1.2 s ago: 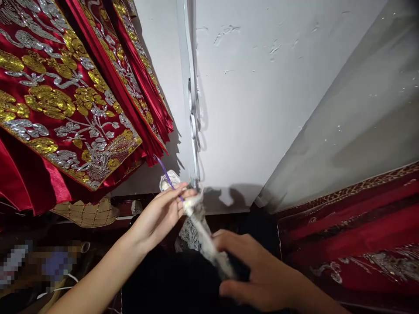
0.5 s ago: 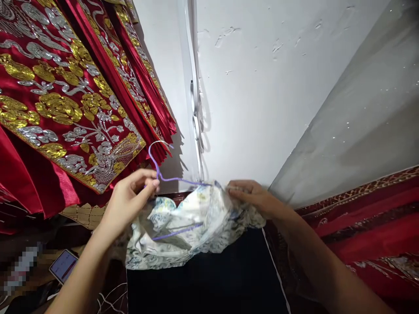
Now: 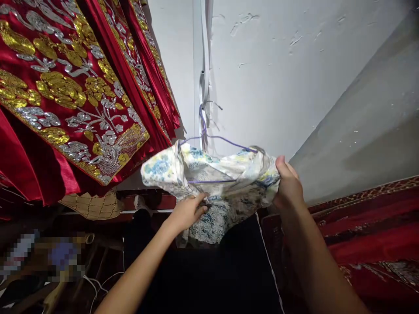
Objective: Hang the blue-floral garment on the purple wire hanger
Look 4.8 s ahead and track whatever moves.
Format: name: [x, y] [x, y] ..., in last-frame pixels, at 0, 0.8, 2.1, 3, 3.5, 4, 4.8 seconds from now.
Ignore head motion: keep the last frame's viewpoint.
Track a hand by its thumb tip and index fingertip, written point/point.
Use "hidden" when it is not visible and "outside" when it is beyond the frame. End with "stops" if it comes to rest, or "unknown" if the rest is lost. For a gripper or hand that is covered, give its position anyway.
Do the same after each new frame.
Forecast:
blue-floral garment: [209, 192] [202, 184] [212, 187] [221, 193] [190, 214] [193, 235] [228, 257]
left hand: [209, 208]/[211, 198] [212, 196]/[199, 197] [208, 175]/[198, 179] [208, 165]/[198, 159] [147, 184]/[144, 182] [244, 260]/[252, 265] [206, 245]/[199, 251]
right hand: [279, 154]/[266, 157] [212, 221]/[210, 225] [240, 146]/[237, 150] [317, 190]/[308, 194] [221, 205]/[219, 206] [212, 210]/[194, 208] [241, 256]/[222, 239]

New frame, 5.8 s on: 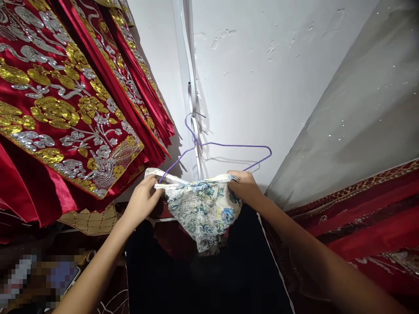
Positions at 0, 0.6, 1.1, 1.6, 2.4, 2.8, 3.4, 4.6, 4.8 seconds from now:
blue-floral garment: [202, 209] [211, 202] [218, 198] [208, 199] [184, 258] [198, 206] [197, 202] [186, 200] [202, 194]
purple wire hanger: [206, 157] [206, 157] [206, 157] [206, 157] [167, 217] [221, 163] [199, 155] stops
left hand: [162, 187]/[160, 192] [165, 171]/[168, 168] [164, 161]/[167, 155] [166, 165]/[167, 166] [191, 182]/[202, 204] [157, 190]/[167, 188] [172, 209]/[171, 201] [160, 219]/[153, 219] [182, 221]/[174, 216]
right hand: [231, 183]/[237, 185] [249, 167]/[248, 151] [245, 157]/[242, 165] [274, 150]/[251, 152] [192, 209]/[191, 179] [238, 189]/[243, 156] [227, 186]/[226, 182] [206, 205]/[210, 217] [201, 215]/[204, 230]

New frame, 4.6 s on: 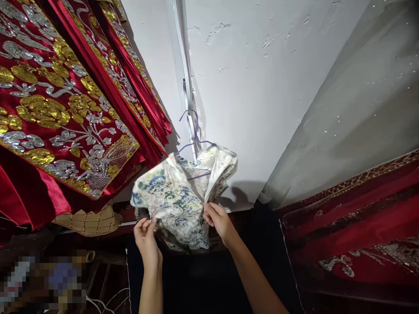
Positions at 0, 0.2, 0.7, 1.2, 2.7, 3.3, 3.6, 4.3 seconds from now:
blue-floral garment: [183, 199] [199, 193] [201, 184] [201, 192] [214, 199] [215, 216] [215, 228] [189, 215]
left hand: [157, 219]/[150, 219] [179, 220]/[171, 215] [200, 212]/[198, 206] [200, 219]/[201, 221] [181, 209]/[180, 209] [197, 208]/[204, 211] [209, 212]/[215, 213] [168, 221]/[164, 231]
right hand: [203, 204]/[206, 216] [198, 214]/[201, 229] [201, 204]/[203, 213] [200, 179]/[200, 187] [212, 239]/[214, 250] [238, 191]/[252, 188] [219, 198]/[203, 209] [203, 175]/[200, 170]

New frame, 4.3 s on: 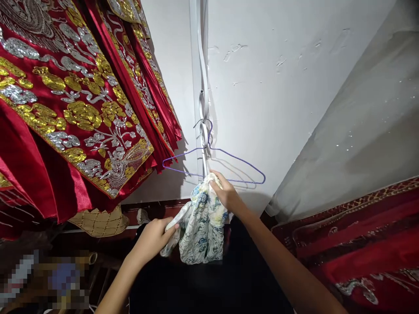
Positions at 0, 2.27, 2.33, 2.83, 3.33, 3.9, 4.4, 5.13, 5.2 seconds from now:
blue-floral garment: [200, 222] [222, 237] [217, 251] [188, 243] [208, 216] [200, 223] [215, 205] [209, 189] [207, 189]
purple wire hanger: [211, 162] [195, 194] [193, 205] [176, 221] [196, 195] [181, 190] [212, 162] stops
left hand: [179, 226]/[174, 237] [202, 185]/[207, 180] [202, 191]/[206, 189] [175, 213]/[165, 230] [196, 190]/[190, 203] [171, 186]/[170, 173] [214, 217]/[215, 202] [222, 221]/[209, 224] [215, 210]/[200, 216]

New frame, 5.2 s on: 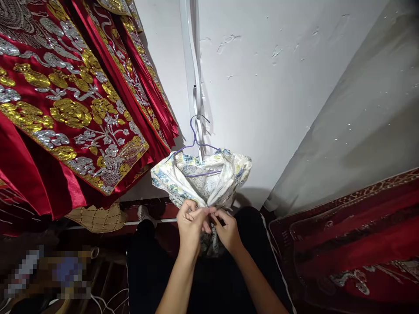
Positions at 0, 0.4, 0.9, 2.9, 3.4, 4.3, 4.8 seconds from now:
blue-floral garment: [202, 185] [212, 196] [207, 197] [196, 202] [207, 228] [188, 211] [199, 212]
left hand: [207, 206]/[194, 211] [207, 164]/[193, 171] [203, 174]/[192, 180] [153, 186]/[155, 174] [211, 217]/[214, 217] [155, 208]/[158, 203] [149, 180]/[153, 180]
right hand: [211, 217]/[214, 224] [223, 217]/[229, 227] [205, 174]/[202, 173] [244, 198]/[242, 202] [219, 207]/[206, 218] [208, 173]/[205, 172] [225, 184]/[232, 188]

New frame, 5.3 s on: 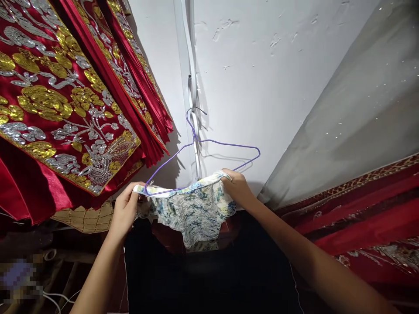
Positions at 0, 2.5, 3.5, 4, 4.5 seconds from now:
blue-floral garment: [193, 209] [204, 191] [163, 240] [195, 184] [188, 193]
purple wire hanger: [201, 157] [201, 157] [189, 186] [196, 155] [197, 153]
left hand: [142, 189]/[147, 188] [159, 160]/[167, 156] [175, 192]/[178, 173] unknown
right hand: [225, 178]/[231, 182] [280, 142]/[248, 149] [226, 201]/[229, 169] [231, 175]/[230, 143] [199, 205]/[202, 217]

